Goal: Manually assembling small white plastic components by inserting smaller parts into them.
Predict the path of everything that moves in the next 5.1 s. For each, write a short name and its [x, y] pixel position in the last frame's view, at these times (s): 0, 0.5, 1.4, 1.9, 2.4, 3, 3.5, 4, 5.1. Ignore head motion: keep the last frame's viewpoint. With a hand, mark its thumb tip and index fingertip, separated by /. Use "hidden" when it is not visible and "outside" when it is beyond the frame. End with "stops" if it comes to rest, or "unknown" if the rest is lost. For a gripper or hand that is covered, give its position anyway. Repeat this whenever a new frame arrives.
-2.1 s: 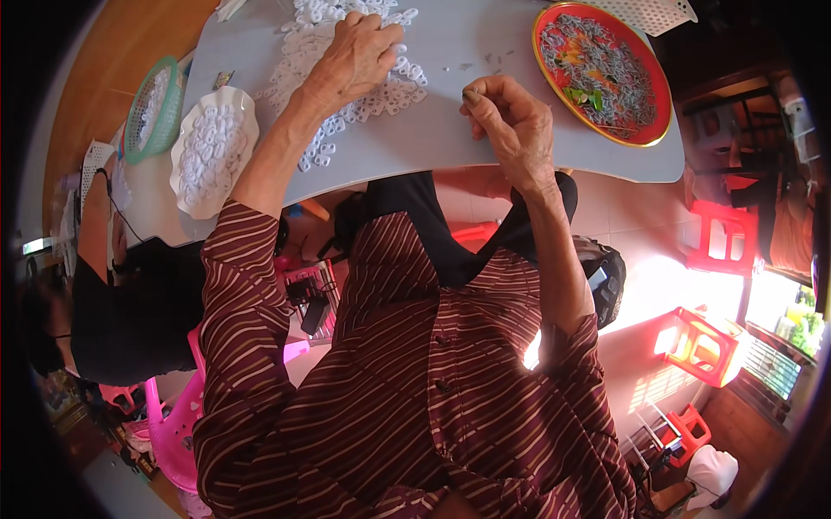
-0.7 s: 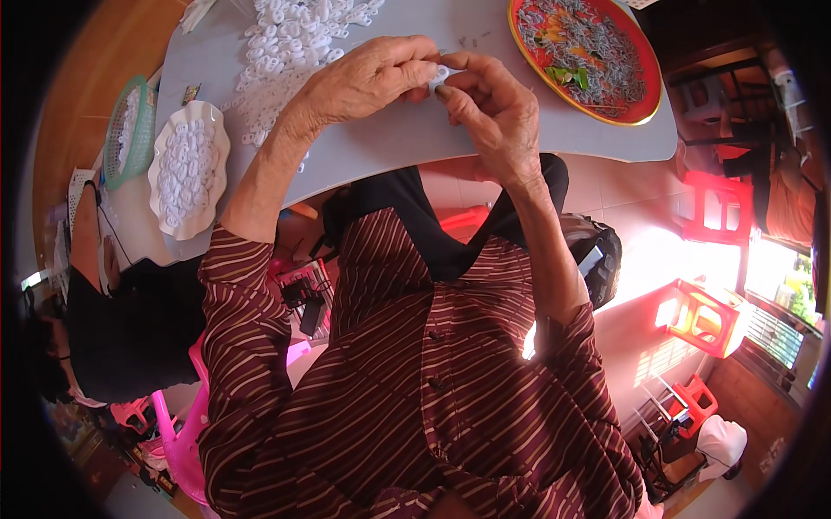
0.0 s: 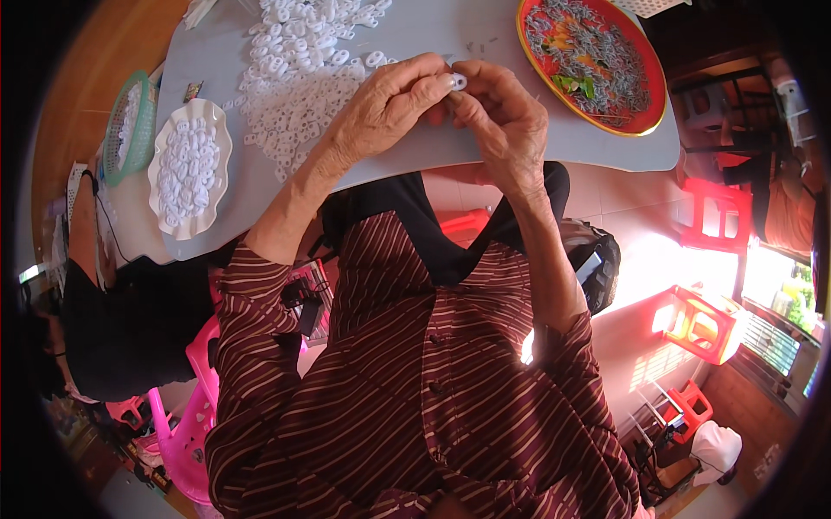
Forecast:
white oval plastic shell: [457, 82] [454, 77] [455, 85] [455, 80] [460, 88] [459, 96] [455, 98] [460, 80] hidden
left hand: [450, 80]/[440, 91] [443, 71]/[439, 78] [445, 78]/[440, 90] [448, 78]/[440, 89] [448, 83]/[444, 84] [447, 89]/[445, 82] [446, 88]/[440, 100] [451, 87]/[448, 93] [470, 116]/[472, 109]
right hand: [453, 95]/[457, 69] [454, 97]/[461, 65] [454, 101]/[460, 68] [450, 102]/[459, 68] [443, 108]/[455, 78] [443, 114]/[456, 93] [444, 113]/[451, 99] [460, 88]/[459, 80] [384, 22]/[375, 14]

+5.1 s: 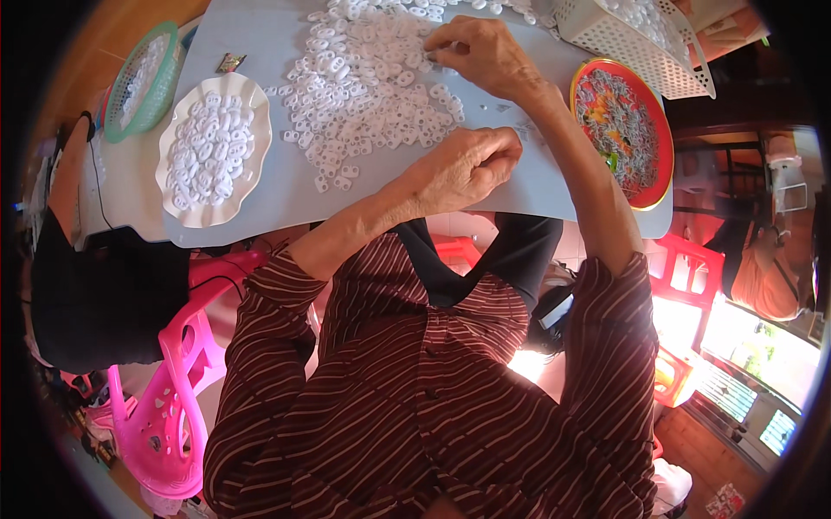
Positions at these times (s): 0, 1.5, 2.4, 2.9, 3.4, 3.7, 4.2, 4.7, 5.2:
white plastic insert with holes: hidden hidden [480, 94] [483, 113] [490, 155] stops
left hand: [508, 165]/[510, 159] [508, 170]/[512, 163] [471, 106]/[468, 110] [480, 116]/[481, 121] [488, 158]/[486, 161] [491, 160]/[491, 162] [490, 162]/[486, 164] [485, 155]/[481, 157] [488, 161]/[487, 162]
right hand: [442, 50]/[435, 39] [463, 61]/[453, 54] [493, 100]/[483, 95] [501, 108]/[490, 103] [516, 90]/[516, 87] [514, 83]/[518, 81] [515, 91]/[526, 98] [526, 97]/[527, 94] [492, 88]/[492, 80]

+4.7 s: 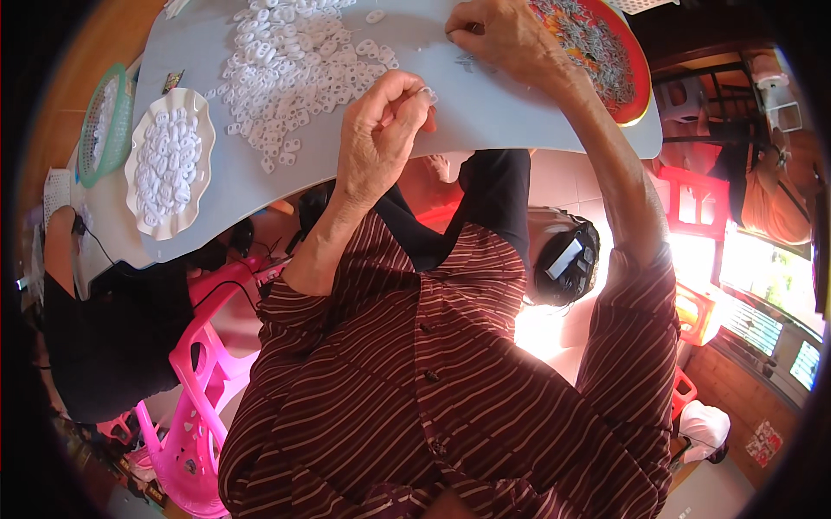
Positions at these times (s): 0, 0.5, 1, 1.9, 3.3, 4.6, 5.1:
white plastic insert with holes: [428, 93] [430, 96] [427, 95] [456, 99] stops
small gray metal spring: hidden hidden [435, 75] [461, 90] [461, 90] [449, 90] [453, 89]
left hand: [426, 97]/[424, 101] [430, 102]/[431, 104] [423, 95]/[423, 101] [451, 99]/[453, 103] [454, 100]/[451, 105] [448, 97]/[450, 101] [448, 95]/[448, 98]
right hand: [459, 30]/[462, 28] [431, 35]/[430, 28] [446, 73]/[443, 73] [467, 82]/[472, 68] [468, 87]/[477, 65] [468, 81]/[463, 81] [457, 80]/[459, 90]

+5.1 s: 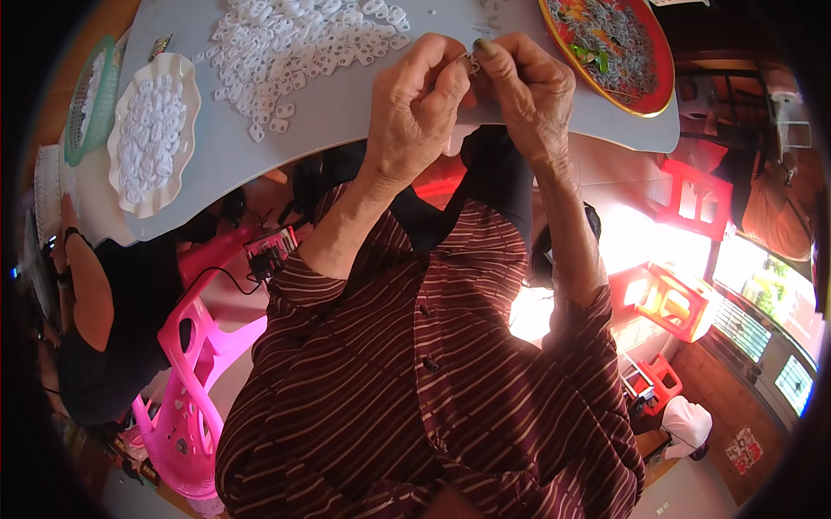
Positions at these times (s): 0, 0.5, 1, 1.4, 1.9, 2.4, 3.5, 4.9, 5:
white plastic insert with holes: [471, 64] [468, 54] [462, 51] [456, 47] [474, 31] [469, 43] [464, 45] hidden hidden
white oval plastic shell: hidden hidden hidden hidden [463, 23] [455, 22] [466, 39] [472, 44] [475, 44]
left hand: [466, 62]/[465, 67] [461, 58]/[460, 62] [408, 10]/[412, 6] outside [456, 20]/[461, 22] [449, 16]/[442, 26] [453, 35]/[441, 40] [461, 36]/[451, 47] [462, 35]/[451, 48]
right hand: [477, 48]/[477, 59] [474, 47]/[472, 57] [467, 53]/[468, 52] [456, 54]/[460, 53] [479, 40]/[470, 34] [474, 49]/[479, 35] [448, 62]/[464, 31] [472, 54]/[472, 40] [474, 53]/[472, 39]

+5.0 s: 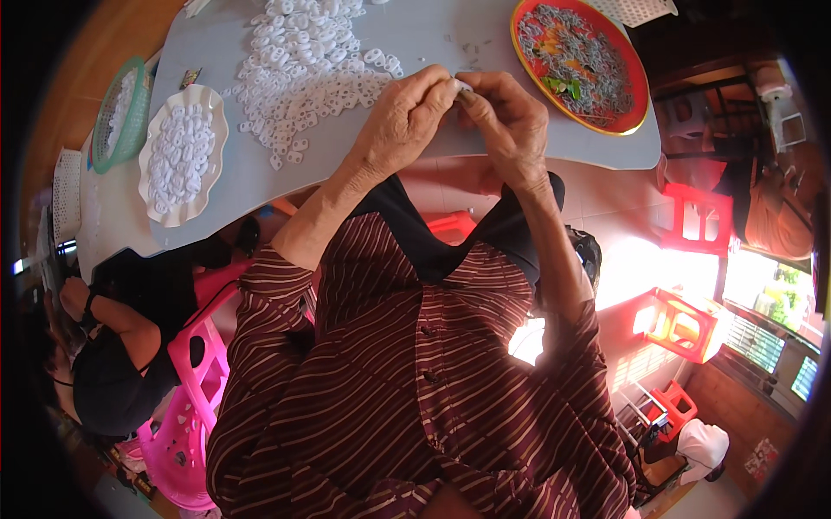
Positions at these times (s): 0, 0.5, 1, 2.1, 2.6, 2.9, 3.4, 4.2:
white plastic insert with holes: hidden hidden hidden [426, 69] [441, 84] [458, 99] [437, 94] [454, 89]
left hand: [451, 80]/[444, 92] [428, 94]/[436, 121] [434, 96]/[438, 122] [415, 69]/[440, 86] [425, 80]/[440, 80] [453, 98]/[462, 103] [431, 92]/[441, 97] [451, 92]/[458, 91]
right hand: [463, 95]/[461, 83] outside [387, 47]/[385, 43] [439, 62]/[426, 71] [455, 81]/[447, 78] [465, 30]/[469, 30] [430, 7]/[432, 11] [478, 88]/[471, 82]

